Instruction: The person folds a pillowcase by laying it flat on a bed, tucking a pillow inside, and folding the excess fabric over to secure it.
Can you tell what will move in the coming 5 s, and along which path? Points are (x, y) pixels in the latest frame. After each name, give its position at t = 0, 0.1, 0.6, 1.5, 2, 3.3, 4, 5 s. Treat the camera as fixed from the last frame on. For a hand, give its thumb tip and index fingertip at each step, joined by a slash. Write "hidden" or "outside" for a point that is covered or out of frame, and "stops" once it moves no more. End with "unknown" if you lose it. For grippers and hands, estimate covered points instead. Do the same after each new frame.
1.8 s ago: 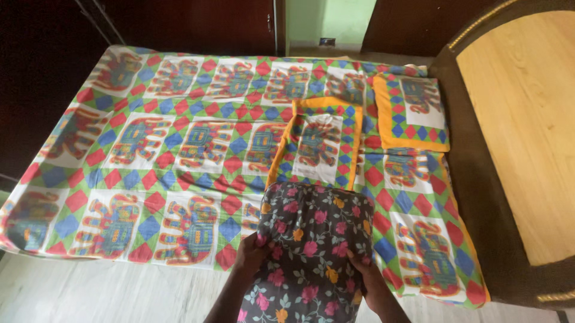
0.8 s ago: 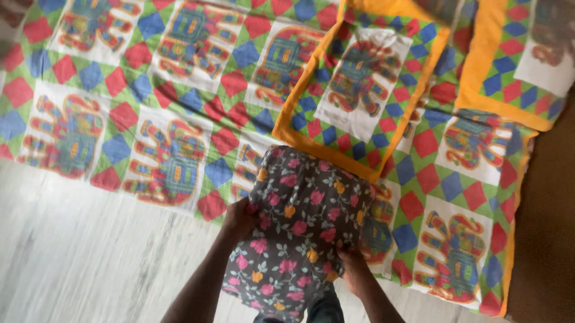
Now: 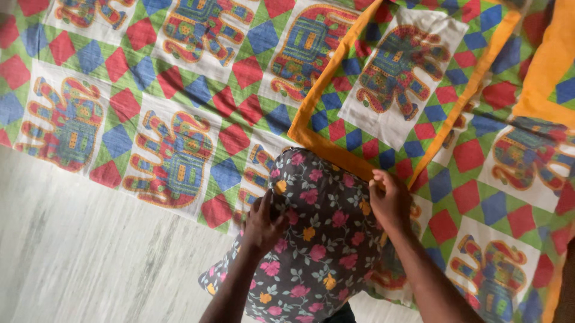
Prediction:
dark floral pillow: (305, 242) (310, 241) (317, 232) (316, 229) (335, 194) stops
orange-bordered elephant print pillowcase: (404, 79) (404, 79) (413, 74) (410, 71) (408, 67) (417, 112) (436, 115) (426, 100)
left hand: (289, 217)/(270, 190) (302, 214)/(274, 185) (308, 215)/(277, 184) (305, 212)/(278, 182) (315, 136)/(305, 114) (333, 189)/(331, 191) (389, 174)/(387, 169) (356, 43)/(359, 37)
right hand: (370, 182)/(374, 172) (361, 167)/(361, 159) (367, 162)/(358, 154) (368, 163)/(372, 161) (414, 136)/(418, 134) (491, 136)/(483, 111) (423, 148)/(426, 144) (414, 160)/(417, 153)

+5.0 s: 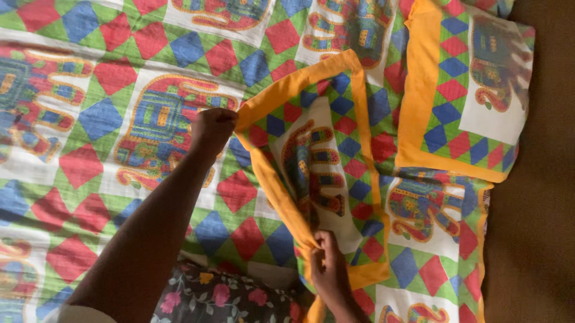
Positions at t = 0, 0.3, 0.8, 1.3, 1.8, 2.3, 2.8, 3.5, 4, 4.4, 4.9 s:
orange-bordered elephant print pillowcase: (319, 170) (318, 162) (329, 157) (286, 14) (242, 55) (275, 126) (298, 125) (327, 138) (329, 140) (322, 146) (315, 149)
left hand: (232, 123)/(235, 116) (209, 100)/(213, 94) (133, 53)/(137, 45) outside outside (166, 235)/(175, 233) (222, 277)/(228, 274) (302, 300)/(297, 285) (311, 294)/(308, 286) (280, 314)/(282, 290) (233, 310)/(232, 293)
right hand: (314, 247)/(316, 238) (337, 246)/(346, 217) (429, 161)/(435, 151) (451, 7)/outside (416, 62)/(411, 51) (391, 126)/(387, 98) (414, 33)/(413, 19) (428, 145)/(442, 120) (246, 239)/(247, 215) (272, 209)/(279, 208) (250, 230)/(256, 227)

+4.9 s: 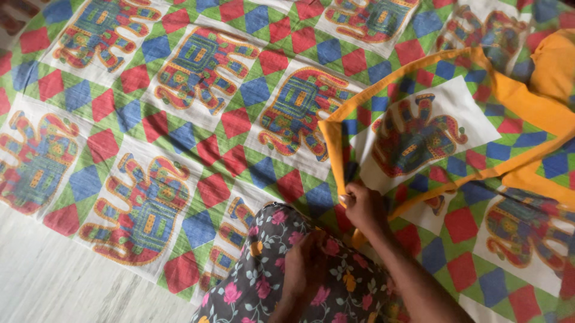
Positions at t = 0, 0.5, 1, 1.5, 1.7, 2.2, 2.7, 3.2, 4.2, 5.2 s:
orange-bordered elephant print pillowcase: (422, 136) (359, 157) (302, 154) (276, 147) (278, 149) (269, 147) (262, 143) (307, 132) outside (392, 91)
left hand: (322, 248)/(323, 235) (266, 188)/(254, 178) (194, 153)/(189, 147) (211, 133)/(212, 117) (270, 145)/(274, 131) (325, 167)/(328, 159) (314, 161)/(314, 154) (253, 97)/(248, 84) outside (290, 125)/(297, 115)
right hand: (342, 196)/(346, 194) (253, 209)/(255, 205) (340, 178)/(337, 175) (394, 180)/(411, 167) (388, 176)/(389, 168) (336, 191)/(331, 176) (337, 138)/(338, 130) (421, 103)/(428, 92) outside (439, 195)/(436, 183)

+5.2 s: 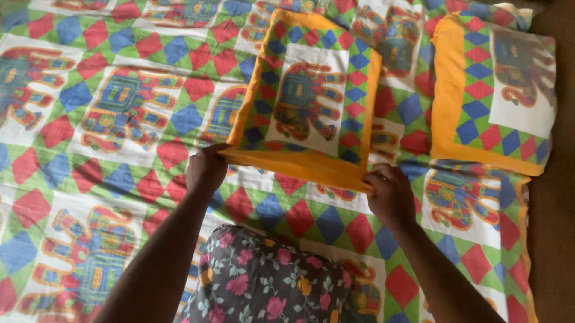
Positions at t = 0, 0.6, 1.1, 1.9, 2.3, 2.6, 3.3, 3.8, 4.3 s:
dark floral pillow: (268, 292) (268, 292) (268, 292) (254, 307) (248, 317) (252, 300) (254, 294) (248, 283) (258, 280)
orange-bordered elephant print pillowcase: (308, 103) (302, 115) (303, 116) (289, 114) (288, 113) (279, 114) (287, 124) (298, 121) (303, 115)
left hand: (221, 154)/(227, 143) (219, 197)/(217, 177) (213, 189)/(219, 174) (246, 253)/(237, 254) (235, 263)/(237, 262) (240, 228)/(251, 225) (241, 196)/(245, 189) (225, 188)/(225, 191) (251, 190)/(245, 176)
right hand: (373, 190)/(367, 180) (333, 221)/(332, 208) (257, 205)/(255, 194) (259, 195)/(256, 185) (269, 175)/(263, 174) (258, 169)/(250, 169) (261, 221)/(259, 203) (298, 205)/(293, 190) (332, 191)/(333, 183)

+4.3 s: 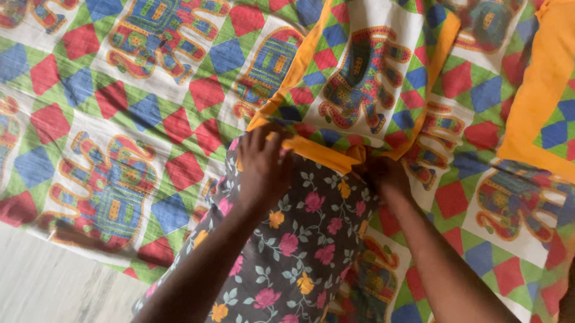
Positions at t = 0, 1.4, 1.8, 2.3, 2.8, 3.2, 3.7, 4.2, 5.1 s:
dark floral pillow: (279, 247) (256, 242) (261, 250) (265, 254) (266, 241) (262, 250) (259, 257) (253, 251) (245, 244)
orange-bordered elephant print pillowcase: (361, 81) (367, 83) (370, 91) (363, 96) (362, 95) (362, 94) (343, 94) (333, 95) (338, 90)
left hand: (292, 153)/(289, 136) (361, 192)/(372, 181) (362, 206)/(379, 194) (313, 186)/(329, 170) (250, 141)/(244, 138) (262, 155)/(264, 154) (260, 170)/(267, 163) (224, 159)/(226, 155) (353, 206)/(361, 200)
right hand: (367, 173)/(368, 164) (358, 204)/(360, 197) (351, 198)/(363, 188) (361, 201)/(361, 200) (369, 200)/(379, 199) (277, 141)/(278, 127) (242, 160)/(241, 155) (274, 175)/(277, 165) (312, 242)/(338, 213)

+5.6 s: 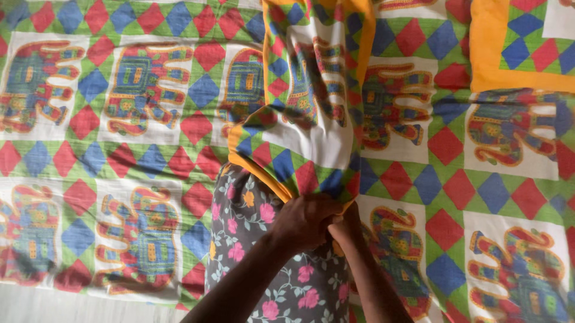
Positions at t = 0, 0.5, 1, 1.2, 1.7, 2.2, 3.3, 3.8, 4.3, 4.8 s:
dark floral pillow: (274, 256) (274, 255) (271, 259) (267, 261) (270, 264) (274, 268) (261, 273) (299, 260) (381, 238) (402, 243)
orange-bordered elephant print pillowcase: (313, 99) (318, 97) (304, 96) (301, 97) (293, 98) (265, 106) (274, 110) (299, 118) (372, 119) (389, 117)
left hand: (330, 223)/(341, 212) (251, 165)/(257, 151) (237, 177)/(237, 174) (240, 181)/(243, 179) (251, 196)/(247, 181) (219, 201)/(211, 206) (250, 180)/(253, 177) (287, 184)/(287, 165) (331, 164)/(336, 148) (373, 157)/(375, 150)
right hand: (319, 203)/(325, 195) (348, 193)/(362, 180) (245, 171)/(240, 151) (238, 164)/(234, 148) (223, 163)/(221, 160) (201, 213)/(197, 208) (238, 226)/(265, 183) (339, 238)/(347, 197) (453, 243)/(488, 214) (455, 249)/(492, 219)

